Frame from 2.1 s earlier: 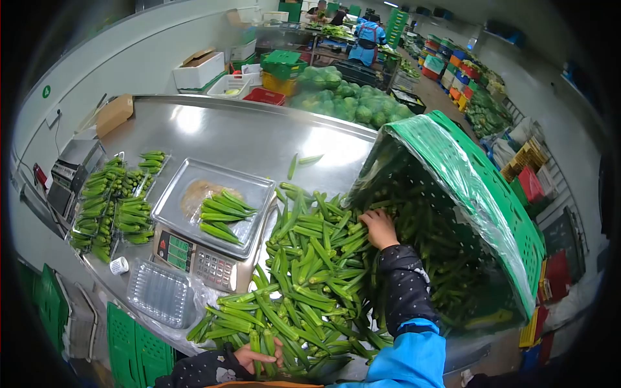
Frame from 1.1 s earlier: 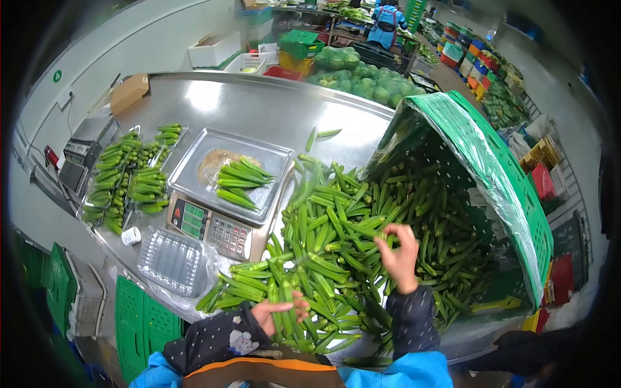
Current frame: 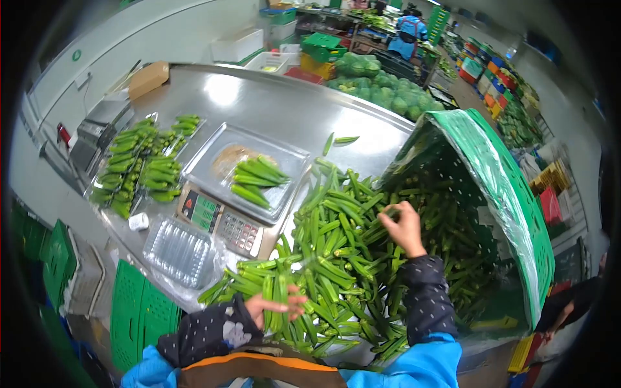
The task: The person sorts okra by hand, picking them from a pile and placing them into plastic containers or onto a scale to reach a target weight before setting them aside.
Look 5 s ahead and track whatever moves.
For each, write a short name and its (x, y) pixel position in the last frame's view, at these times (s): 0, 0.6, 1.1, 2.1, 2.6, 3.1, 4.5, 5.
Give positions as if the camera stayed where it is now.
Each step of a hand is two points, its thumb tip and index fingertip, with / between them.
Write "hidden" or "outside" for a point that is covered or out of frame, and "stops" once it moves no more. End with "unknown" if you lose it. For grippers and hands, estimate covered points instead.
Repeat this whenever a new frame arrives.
clear plastic tray of okra: (256, 181) (256, 181) (256, 181) (256, 181) (256, 181) (256, 181) (257, 181) (193, 175)
bunch of okra pods: (276, 302) (285, 296) (270, 286) (257, 168) (248, 165) hidden hidden hidden
single okra pod: hidden hidden hidden hidden (257, 164) (208, 219) hidden (158, 166)
left hand: (284, 310)/(298, 291) (291, 304)/(306, 279) (277, 295)/(284, 277) (198, 298)/(203, 276) (205, 298)/(214, 285) (205, 220)/(214, 214) (233, 175)/(230, 164) (159, 182)/(162, 173)
right hand: (382, 216)/(387, 214) (305, 284)/(308, 267) (256, 315)/(283, 275) (263, 178)/(269, 160) (259, 176)/(258, 158) (223, 232)/(225, 220) (293, 197)/(302, 188) (230, 186)/(231, 179)

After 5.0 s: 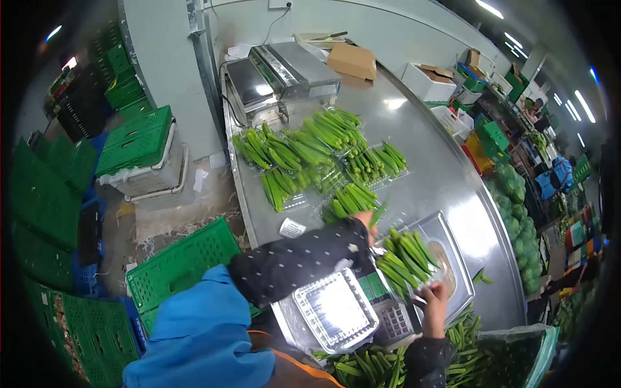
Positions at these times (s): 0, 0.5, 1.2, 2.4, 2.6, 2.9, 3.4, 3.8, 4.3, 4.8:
clear plastic tray of okra: (408, 262) (359, 194) (356, 201) stops
clear plastic tray: (335, 309) (335, 309) (335, 309) (340, 310) (438, 263) (428, 275) stops
single okra pod: (376, 217) (352, 198) (321, 173) (299, 315) (313, 338) (352, 360) (420, 378) (429, 374) hidden hidden
bunch of okra pods: hidden hidden hidden hidden hidden hidden hidden (414, 365) (430, 376) (414, 367)
left hand: (368, 238)/(374, 226) (325, 174)/(327, 164) (320, 185)/(320, 177) (310, 314)/(309, 309) (324, 336)/(320, 333) (359, 364)/(354, 359) (441, 374)/(436, 366) (439, 373)/(437, 372) (451, 383)/(451, 379) (439, 374)/(440, 367)
right hand: (424, 291)/(430, 287) (383, 215)/(388, 208) (375, 222)/(390, 214) (371, 341)/(373, 337) (423, 311)/(426, 304) (433, 335)/(442, 331) (446, 376)/(449, 375) (458, 372)/(462, 371) (467, 370)/(465, 368) (452, 372)/(452, 367)

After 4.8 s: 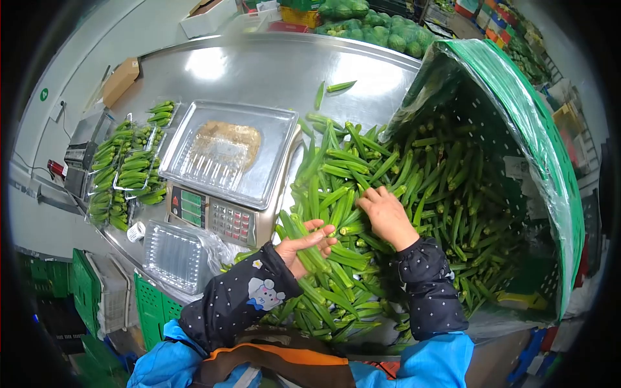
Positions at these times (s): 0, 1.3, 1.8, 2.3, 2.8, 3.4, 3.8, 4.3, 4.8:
bunch of okra pods: (305, 244) (301, 228) (235, 162) (215, 159) stops
bunch of okra pods: hidden hidden hidden hidden hidden hidden (271, 220) (250, 240) (276, 240)
left hand: (317, 235)/(320, 223) (294, 225)/(302, 205) (204, 200)/(219, 187) (184, 216)/(195, 201) (199, 192)/(196, 179) (201, 164)/(200, 150) (240, 197)/(253, 201) (229, 218)/(250, 215) (235, 220)/(249, 223)
right hand: (374, 209)/(365, 203) (305, 238)/(319, 206) (218, 195)/(222, 162) (238, 141)/(255, 120) (336, 150)/(339, 145) (340, 136)/(347, 133) (287, 163)/(286, 162) (323, 143)/(329, 140) (290, 236)/(289, 230)

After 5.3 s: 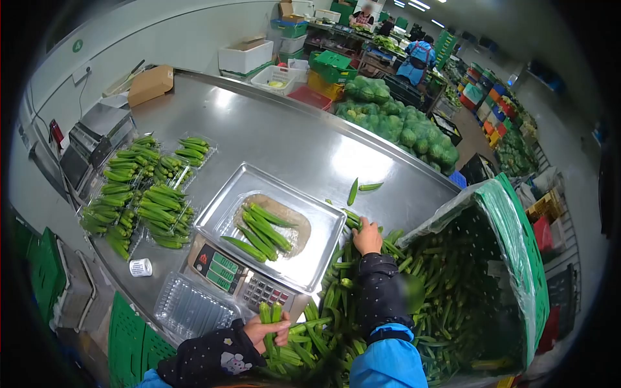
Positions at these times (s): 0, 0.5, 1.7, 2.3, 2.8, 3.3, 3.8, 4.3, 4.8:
bunch of okra pods: (271, 325) (309, 318) (267, 224) stops
single okra pod: hidden hidden hidden hidden (368, 258) (281, 223) hidden hidden hidden
single okra pod: hidden hidden hidden hidden hidden hidden hidden (363, 236) (310, 232)
left hand: (287, 325)/(288, 320) (311, 305)/(326, 294) (240, 319)/(243, 312) (249, 243)/(253, 228) (261, 222)/(274, 205) (260, 217)/(269, 207) (250, 228)/(254, 222) (253, 229)/(258, 220) (187, 278)/(189, 269)
right hand: (357, 229)/(365, 222) (352, 311)/(361, 311) (323, 272)/(329, 258) (392, 273)/(393, 266) (380, 267)/(378, 259) (285, 235)/(288, 233) (384, 266)/(385, 263) (347, 258)/(356, 254) (311, 229)/(304, 223)

